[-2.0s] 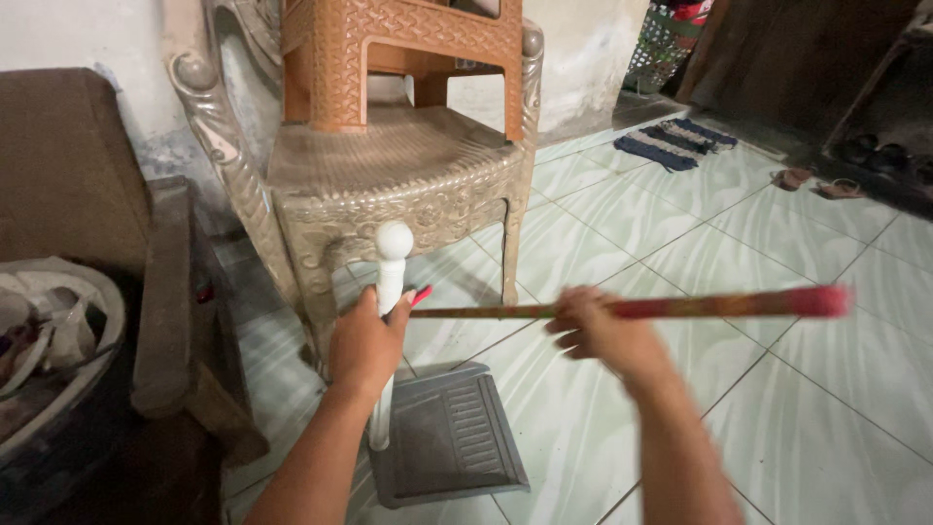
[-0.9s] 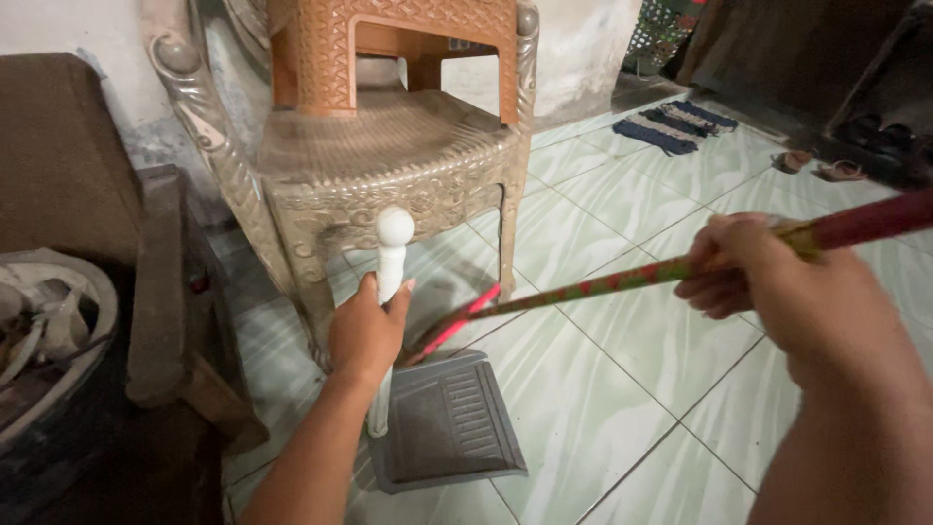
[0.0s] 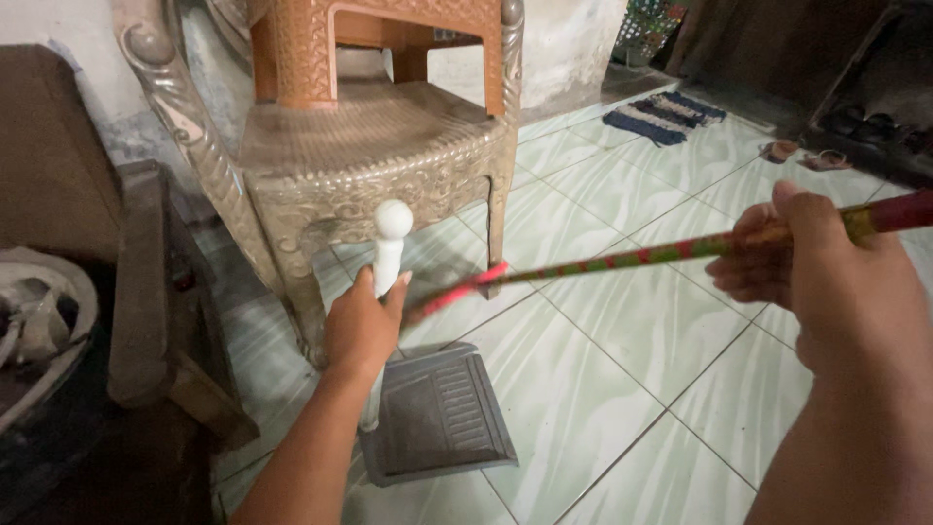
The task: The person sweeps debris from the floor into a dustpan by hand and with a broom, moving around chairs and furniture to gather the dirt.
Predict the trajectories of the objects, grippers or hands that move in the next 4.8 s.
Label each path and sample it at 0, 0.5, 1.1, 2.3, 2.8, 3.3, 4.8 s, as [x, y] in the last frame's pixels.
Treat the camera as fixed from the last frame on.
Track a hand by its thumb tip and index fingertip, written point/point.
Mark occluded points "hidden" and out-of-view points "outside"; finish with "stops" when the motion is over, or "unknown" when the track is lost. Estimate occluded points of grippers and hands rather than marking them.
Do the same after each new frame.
broom with red head and patterned handle: [627, 260] [554, 288] [553, 257] [527, 304] [489, 250] [471, 90] [315, 221]
gray dustpan with long white handle: [426, 414] [427, 413] [429, 418] [430, 420] [408, 391] [369, 338] [338, 464]
left hand: [408, 275]/[383, 284] [412, 277]/[386, 283] [413, 284]/[390, 291] [399, 296]/[376, 303] [384, 318]/[365, 314] [325, 348]/[305, 349] outside
right hand: [795, 191]/[754, 226] [590, 260]/[572, 286] [553, 246]/[552, 246] [534, 292]/[524, 305] [505, 226]/[498, 248] outside/[574, 66] [428, 254]/[421, 275]

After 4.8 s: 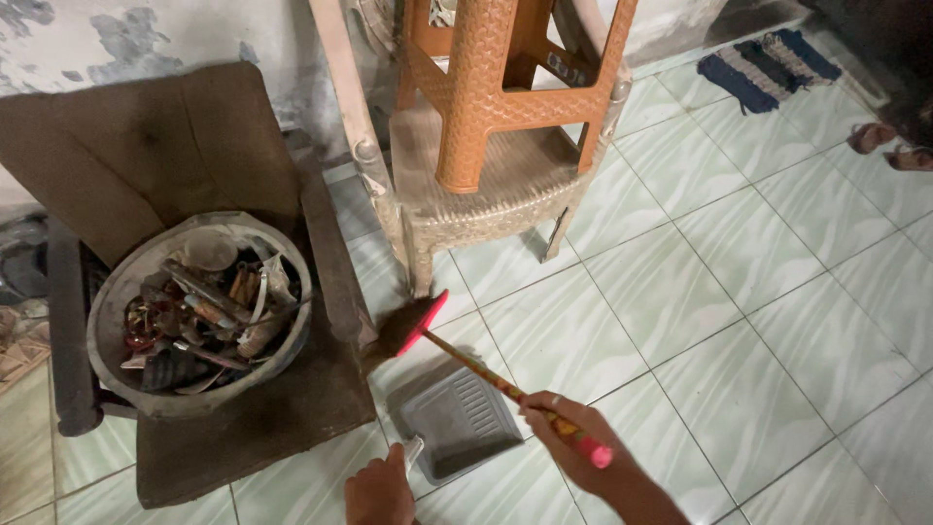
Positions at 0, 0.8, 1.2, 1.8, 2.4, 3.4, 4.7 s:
broom with red head and patterned handle: [481, 370] [597, 365] [522, 407] [642, 429] [549, 428] [568, 367] [645, 420]
gray dustpan with long white handle: [449, 423] [458, 467] [459, 479] [460, 481] [468, 474] [451, 441] [474, 442]
left hand: [400, 481]/[395, 452] [401, 515]/[406, 493] outside/[416, 496] [416, 520]/[415, 483] outside/[421, 485] [394, 501]/[399, 470] [420, 490]/[416, 468]
right hand: [530, 419]/[523, 413] [718, 363]/[684, 386] [577, 429]/[575, 437] [691, 439]/[691, 453] [613, 466]/[609, 460] [622, 404]/[616, 398] [702, 480]/[691, 469]

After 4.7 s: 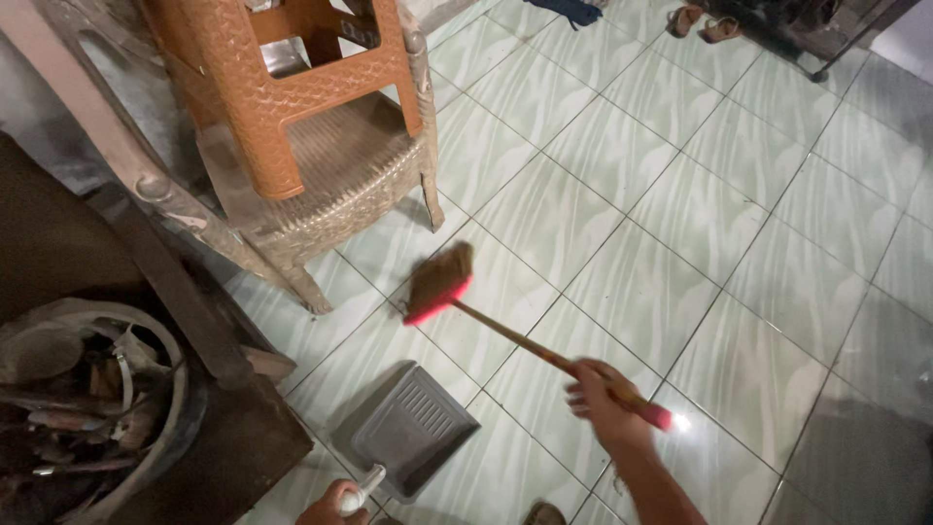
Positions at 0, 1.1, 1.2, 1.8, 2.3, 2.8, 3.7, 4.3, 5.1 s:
broom with red head and patterned handle: [525, 343] [645, 376] [665, 389] [616, 323] [689, 426] [688, 471] [751, 520] [685, 496] [474, 418]
gray dustpan with long white handle: [407, 433] [436, 436] [442, 436] [464, 400] [453, 421] [466, 454] [538, 482] [445, 459] [321, 458]
left hand: [368, 506]/[359, 486] [400, 496]/[382, 480] [409, 481]/[389, 468] [418, 444]/[397, 429] [368, 475]/[360, 463] [406, 469]/[387, 458] [460, 504]/[425, 478] [391, 471]/[363, 453] [214, 467]/[216, 440]
right hand: [584, 372]/[577, 366] [726, 403]/[706, 400] [759, 419]/[733, 417] [672, 344]/[654, 348] [772, 471]/[754, 474] [744, 502]/[727, 488] outside outside [546, 458]/[531, 450]

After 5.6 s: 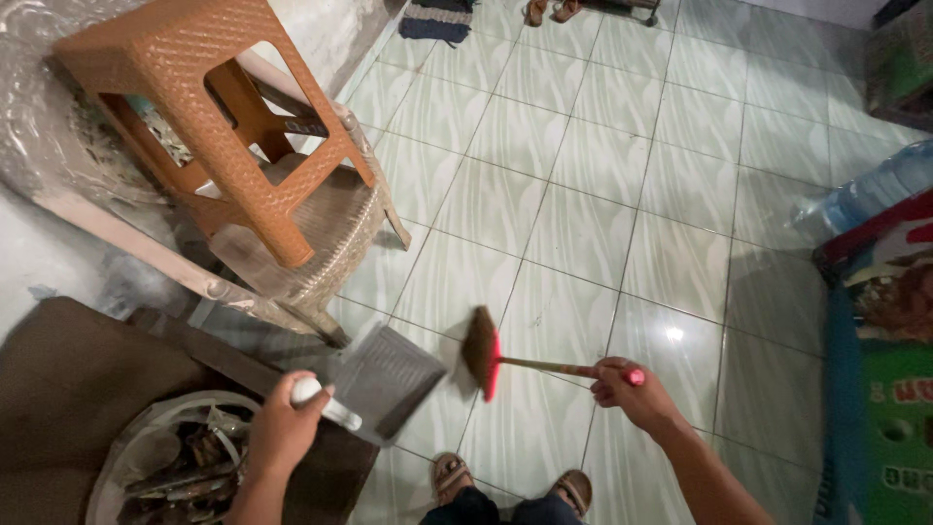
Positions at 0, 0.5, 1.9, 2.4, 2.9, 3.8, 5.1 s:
broom with red head and patterned handle: [551, 366] [430, 402] [528, 419] [591, 335] [526, 301] [572, 291] [561, 305]
gray dustpan with long white handle: [379, 386] [385, 326] [395, 313] [429, 327] [458, 365] [501, 329] [431, 331]
left hand: [330, 389]/[309, 377] [328, 331]/[303, 323] [344, 320]/[319, 307] [388, 340]/[366, 328] [416, 382]/[399, 368] [442, 354]/[422, 345] [385, 346]/[378, 349]
right hand: [600, 370]/[590, 374] [494, 410]/[486, 416] [596, 430]/[588, 432] [625, 355]/[617, 359] [559, 311]/[551, 315] [615, 300]/[605, 302] [598, 316]/[590, 318]

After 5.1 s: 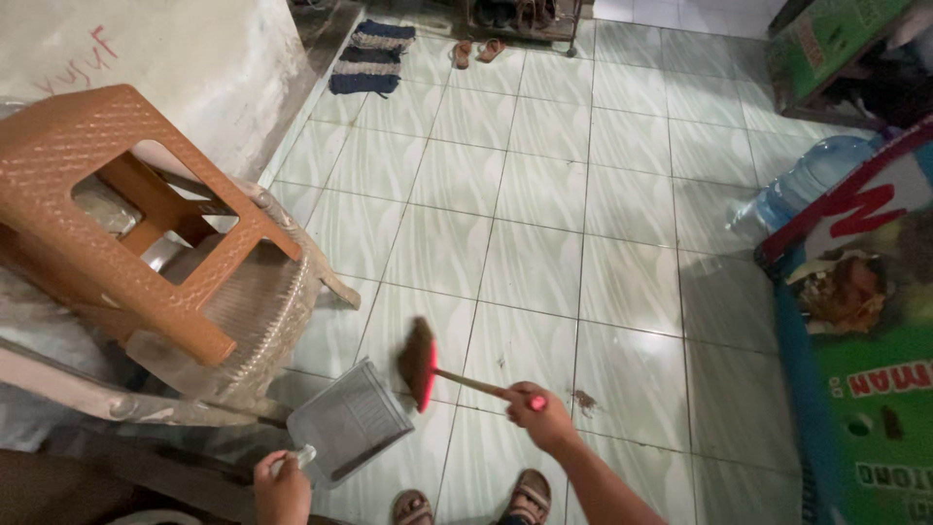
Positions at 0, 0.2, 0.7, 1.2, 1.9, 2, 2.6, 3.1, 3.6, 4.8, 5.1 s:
broom with red head and patterned handle: [474, 384] [508, 388] [486, 376] [524, 396] [472, 377] [474, 384] [522, 384] [453, 415] [537, 446] [626, 419] [596, 395]
gray dustpan with long white handle: [347, 424] [337, 406] [342, 382] [341, 380] [364, 371] [363, 370] [337, 382] [332, 372] [363, 400] [464, 452] [488, 470]
left hand: [292, 453]/[286, 456] [294, 453]/[272, 441] [289, 383]/[254, 377] [268, 342]/[244, 330] [292, 332]/[266, 315] [287, 334]/[268, 325] [280, 346]/[264, 339] [285, 337]/[263, 326] [311, 360]/[294, 347] [402, 429]/[376, 419] [429, 439]/[406, 427]
right hand: [512, 392]/[507, 393] [563, 395]/[556, 396] [538, 387]/[528, 390] [585, 400]/[576, 402] [519, 397]/[513, 398] [519, 403]/[513, 403] [551, 396]/[549, 398] [499, 435]/[496, 434] [576, 479]/[570, 476] [679, 417]/[666, 420] [642, 403]/[631, 403]

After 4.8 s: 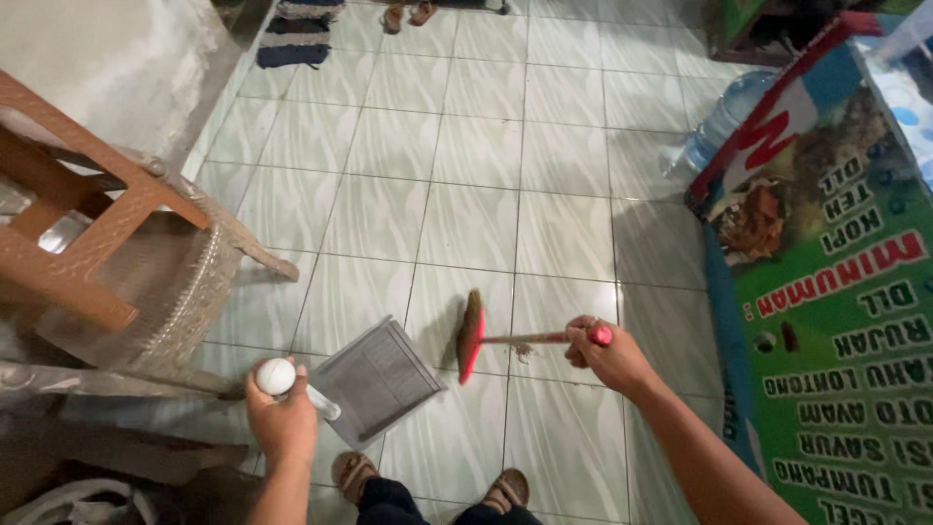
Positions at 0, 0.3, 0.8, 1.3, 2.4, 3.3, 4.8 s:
broom with red head and patterned handle: [528, 338] [510, 322] [570, 356] [507, 317] [537, 306] [566, 346] [500, 316]
gray dustpan with long white handle: [370, 384] [391, 396] [402, 397] [427, 397] [438, 385] [433, 408] [408, 395]
left hand: [303, 368]/[277, 361] [328, 373]/[305, 365] [346, 374]/[327, 365] [368, 377]/[344, 366] [386, 370]/[366, 360] [384, 389]/[361, 377] [359, 384]/[342, 375]
right hand: [573, 330]/[566, 335] [551, 324]/[544, 326] [625, 355]/[616, 364] [559, 327]/[551, 328] [555, 339]/[550, 330] [604, 353]/[601, 349] [510, 338]/[515, 333]

